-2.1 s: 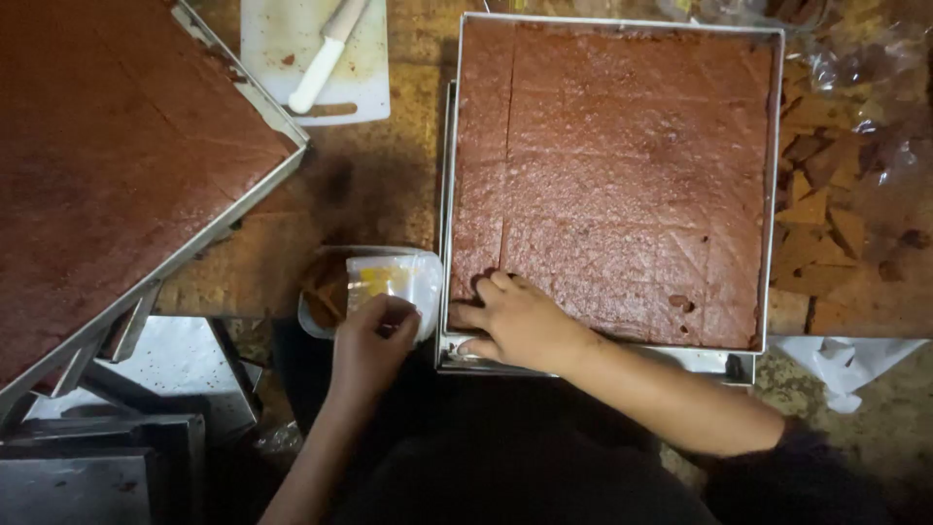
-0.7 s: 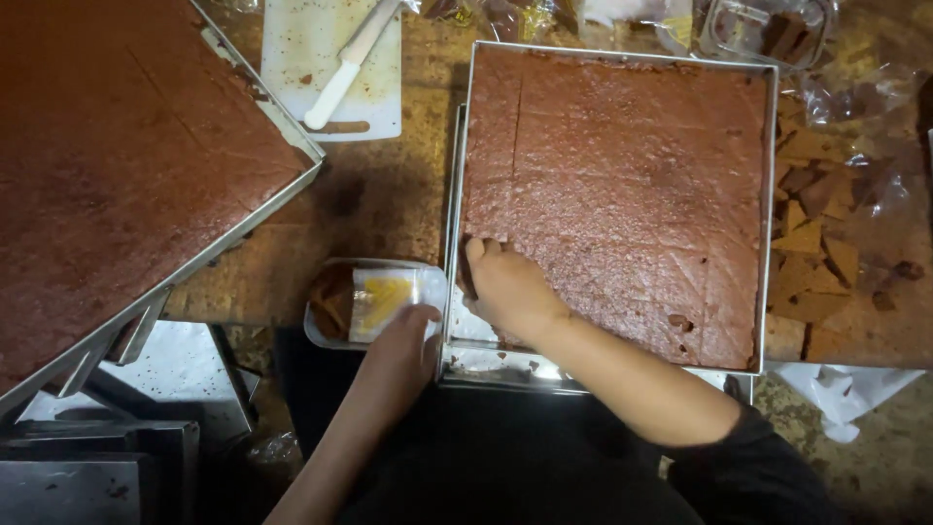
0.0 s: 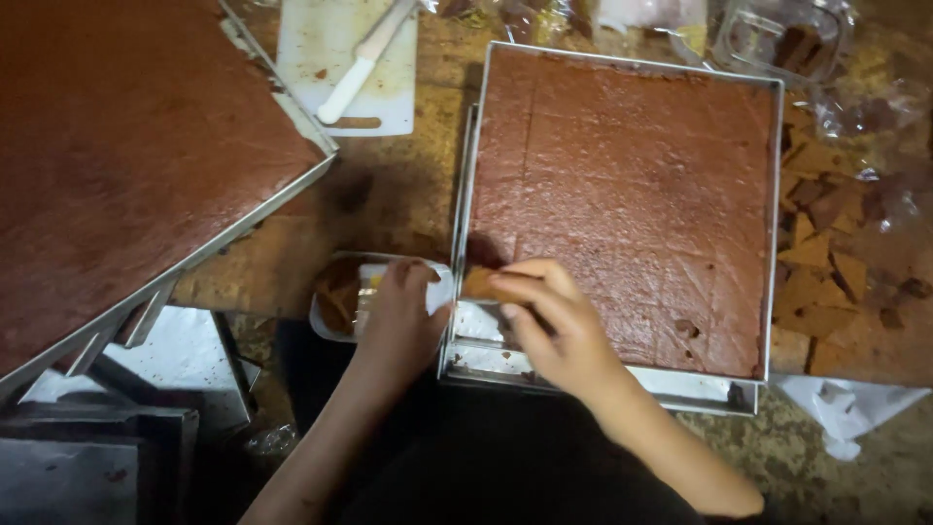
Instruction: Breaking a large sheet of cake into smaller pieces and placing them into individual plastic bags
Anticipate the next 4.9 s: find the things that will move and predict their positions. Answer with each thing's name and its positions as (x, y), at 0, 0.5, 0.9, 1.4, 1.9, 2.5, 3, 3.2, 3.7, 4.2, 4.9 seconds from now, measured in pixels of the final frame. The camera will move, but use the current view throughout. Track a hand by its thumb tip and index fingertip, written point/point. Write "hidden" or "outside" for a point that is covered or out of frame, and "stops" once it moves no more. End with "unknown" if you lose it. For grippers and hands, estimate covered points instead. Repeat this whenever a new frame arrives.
brown cake piece: (485, 284) (451, 312) (494, 278) hidden hidden hidden hidden hidden hidden hidden hidden
brown cake piece: hidden hidden (487, 252) (487, 257) (515, 276) (511, 269) hidden hidden hidden hidden hidden
brown cake piece: hidden hidden hidden hidden hidden hidden (486, 225) (478, 235) (456, 257) (458, 263) hidden
brown cake piece: hidden hidden hidden hidden hidden hidden hidden hidden hidden (496, 198) (527, 173)
clear plastic bag: (394, 289) (413, 297) (486, 289) hidden hidden hidden hidden hidden hidden hidden hidden
clear plastic bag: hidden hidden (391, 301) (394, 299) (474, 258) (490, 276) hidden hidden hidden hidden hidden
clear plastic bag: hidden hidden hidden hidden (389, 300) (389, 300) (393, 298) (391, 295) (394, 244) (454, 262) hidden
left hand: (442, 302)/(434, 279) (440, 319)/(450, 282) (492, 378)/(543, 336) (432, 327)/(438, 315) (476, 304)/(505, 268) (493, 342)/(528, 322) (434, 327)/(433, 319) (417, 325)/(429, 306) (433, 285)/(451, 238) (484, 338)/(515, 304) (422, 330)/(420, 331)
right hand: (509, 304)/(492, 282) (490, 329)/(457, 315) (523, 328)/(497, 269) (484, 265)/(488, 243) (497, 295)/(511, 263) (510, 268)/(496, 234) (497, 259)/(502, 206) (483, 255)/(473, 193) (473, 286)/(439, 267) (520, 308)/(459, 255) (520, 193)/(530, 153)

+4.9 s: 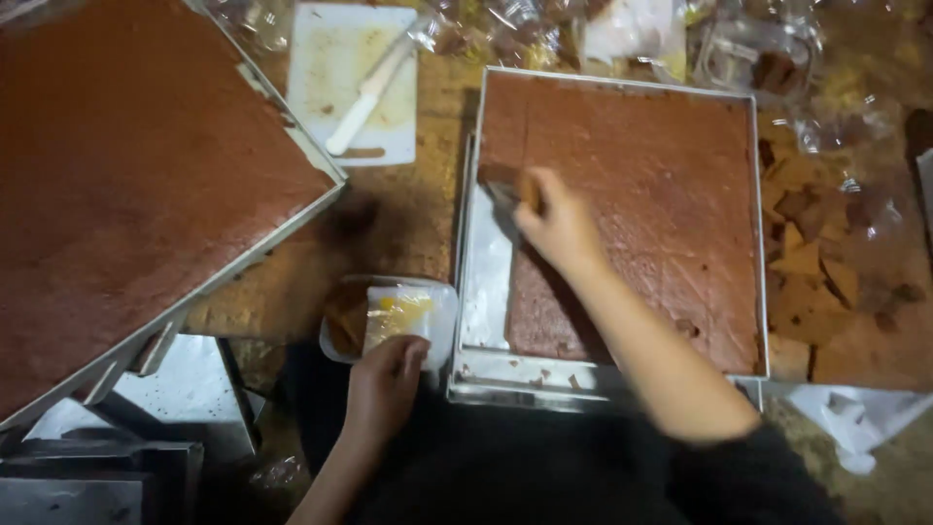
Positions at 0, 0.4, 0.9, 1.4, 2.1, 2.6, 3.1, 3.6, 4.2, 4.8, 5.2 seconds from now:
brown cake piece: (525, 191) (466, 289) hidden hidden hidden hidden hidden hidden hidden hidden hidden
triangular cake piece: hidden (520, 229) (520, 229) (479, 317) (477, 326) (587, 253) hidden hidden hidden hidden hidden
clear plastic bag: (401, 316) (419, 295) hidden hidden hidden hidden hidden hidden hidden hidden hidden
clear plastic bag: hidden hidden (406, 314) (401, 304) (419, 312) (586, 243) hidden hidden hidden hidden hidden
left hand: (429, 345)/(427, 346) (447, 321)/(458, 271) (454, 338)/(442, 344) (422, 326)/(442, 305) (453, 349)/(480, 298) (566, 287)/(554, 282) (579, 419)/(551, 418) (453, 462)/(415, 490) (539, 404)/(546, 340) (537, 397)/(545, 342) (538, 399)/(537, 351)
right hand: (519, 210)/(527, 172) (508, 320)/(479, 294) (498, 193)/(503, 153) (485, 324)/(485, 305) (508, 338)/(483, 335) (628, 277)/(631, 240) (658, 280)/(675, 241) (529, 275)/(534, 194) (465, 91)/(497, 71) (445, 223)/(475, 178) (465, 249)/(471, 223)

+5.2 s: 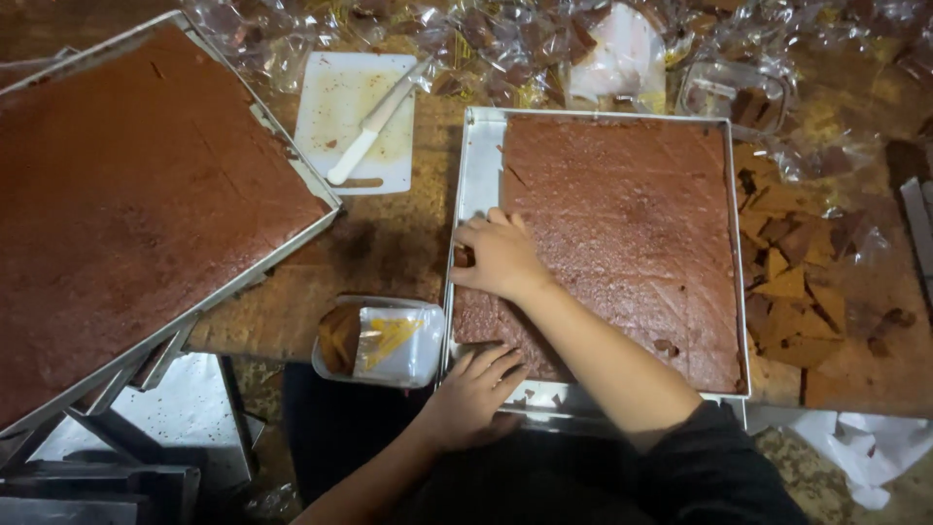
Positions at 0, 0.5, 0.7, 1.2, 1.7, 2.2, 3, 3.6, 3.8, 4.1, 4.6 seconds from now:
broken cake piece: (472, 255) (554, 274) (554, 274) (573, 294) (452, 323) (400, 331) (365, 331) (550, 262) (640, 276) (642, 291) (629, 288)
clear plastic bag: (391, 341) (391, 341) (391, 341) (395, 332) (389, 304) (350, 310) (341, 332) (347, 327) (362, 330) stops
left hand: (524, 419)/(524, 372) (336, 460)/(312, 438) (317, 453)/(305, 457) (427, 357)/(422, 359) (446, 343)/(456, 296) (381, 346)/(382, 303) (344, 346)/(346, 326) (392, 367)/(395, 347) (395, 355)/(397, 346) (394, 349)/(394, 347) (395, 345)/(391, 346)
right hand: (453, 272)/(460, 248) (611, 319)/(610, 303) (572, 297)/(582, 293) (598, 306)/(605, 286) (475, 364)/(451, 330) (585, 298)/(577, 273) (382, 333)/(370, 321) (536, 279)/(546, 253) (626, 281)/(634, 273) (637, 306)/(661, 279) (613, 288)/(626, 268)

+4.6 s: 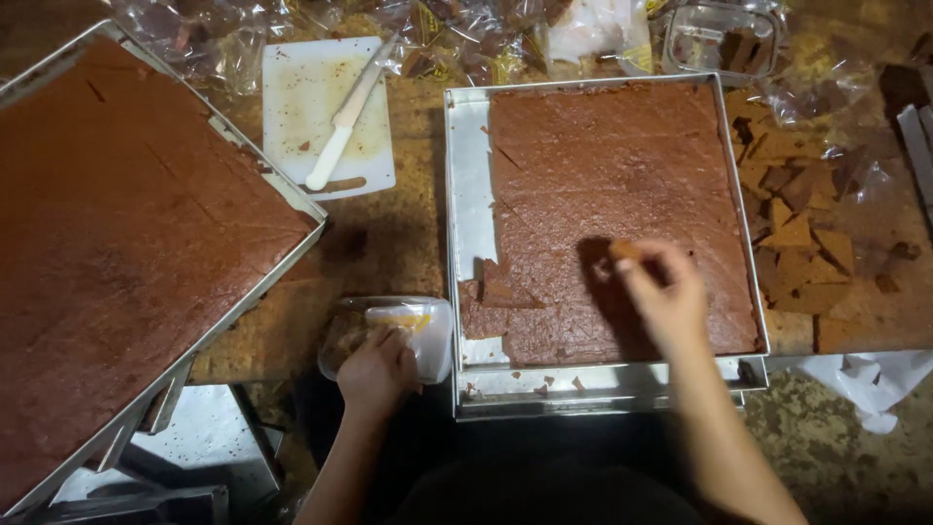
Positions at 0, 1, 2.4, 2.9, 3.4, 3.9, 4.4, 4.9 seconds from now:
broken cake piece: (639, 262) (637, 236) (623, 226) (587, 296) (585, 294) (617, 308) (604, 312) (590, 318)
clear plastic bag: (364, 332) (363, 326) (357, 320) (490, 277) (497, 286) (505, 304) (504, 278) (576, 317)
left hand: (404, 349)/(400, 350) (403, 340)/(404, 342) (396, 326)/(401, 320) (552, 313)/(550, 295) (554, 309)/(557, 295) (537, 328)/(559, 304) (564, 341)/(588, 296) (548, 349)/(554, 324)
right hand: (621, 264)/(633, 242) (626, 256)/(639, 223) (615, 241)/(630, 225) (580, 320)/(590, 274) (589, 298)/(601, 280) (593, 320)/(640, 290) (564, 345)/(558, 324) (624, 352)/(594, 310)

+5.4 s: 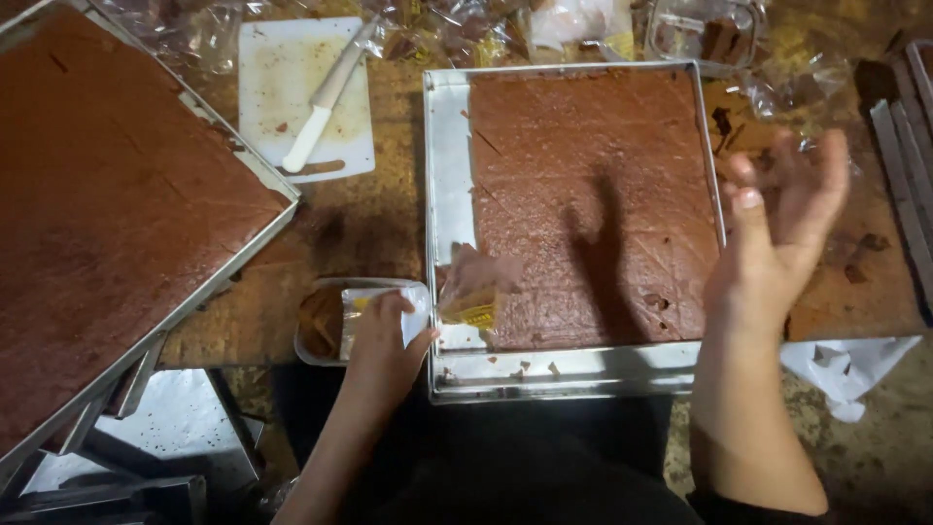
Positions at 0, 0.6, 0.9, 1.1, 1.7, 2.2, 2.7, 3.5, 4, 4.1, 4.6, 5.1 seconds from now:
triangular cake piece: (481, 271) (481, 271) (456, 289) (433, 305) hidden hidden hidden hidden hidden hidden hidden hidden
brown cake piece: (450, 282) (450, 282) (450, 282) (450, 282) (451, 283) (587, 242) (482, 298) hidden hidden hidden hidden hidden
triangular cake piece: hidden hidden hidden hidden hidden (508, 308) (483, 306) (437, 303) hidden hidden hidden hidden
brown cake piece: hidden hidden hidden hidden hidden hidden hidden hidden (497, 318) (495, 314) (459, 294) hidden
clear plastic bag: (379, 316) (374, 316) (376, 307) (378, 295) hidden hidden hidden hidden hidden hidden hidden hidden
clear plastic bag: hidden hidden hidden hidden (379, 313) (377, 308) (479, 298) hidden hidden hidden hidden hidden
clear plastic bag: hidden hidden hidden hidden hidden hidden hidden hidden (377, 318) (376, 316) (425, 299) hidden
left hand: (429, 332)/(419, 318) (407, 342)/(412, 318) (405, 343)/(419, 303) (426, 324)/(431, 281) (422, 334)/(421, 329) (410, 332)/(421, 303) (489, 377)/(524, 353) (420, 330)/(429, 285) (426, 341)/(422, 334) (429, 336)/(424, 338) (445, 320)/(453, 282) (504, 375)/(482, 345)
right hand: (709, 192)/(774, 142) (501, 224)/(537, 149) (456, 313)/(441, 288) (459, 330)/(423, 294) (456, 325)/(438, 256) (563, 253)/(586, 225) (540, 325)/(507, 300) (471, 323)/(445, 307) (488, 327)/(476, 287) (503, 367)/(481, 327) (497, 328)/(470, 302) (462, 280)/(442, 229)

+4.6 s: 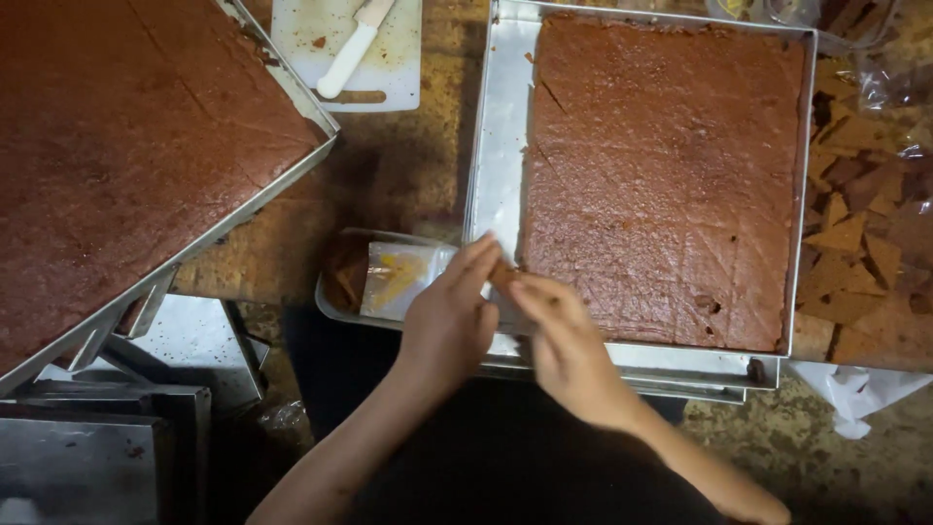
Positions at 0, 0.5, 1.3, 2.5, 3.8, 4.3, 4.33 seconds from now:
brown cake piece: hidden hidden (589, 258) (586, 269) (591, 327) (481, 265) (489, 269)
clear plastic bag: (397, 280) (397, 280) (397, 284) (400, 287) (396, 285) (462, 267) (477, 276)
left hand: (481, 298)/(497, 259) (529, 359)/(510, 324) (458, 320)/(455, 304) (458, 313)/(442, 307) (432, 307)/(430, 313) (520, 331)/(539, 291) (529, 351)/(557, 315)
right hand: (540, 319)/(517, 288) (504, 256)/(491, 195) (643, 246)/(609, 194) (592, 252)/(604, 188) (625, 322)/(611, 259) (519, 316)/(496, 264) (522, 313)/(500, 249)

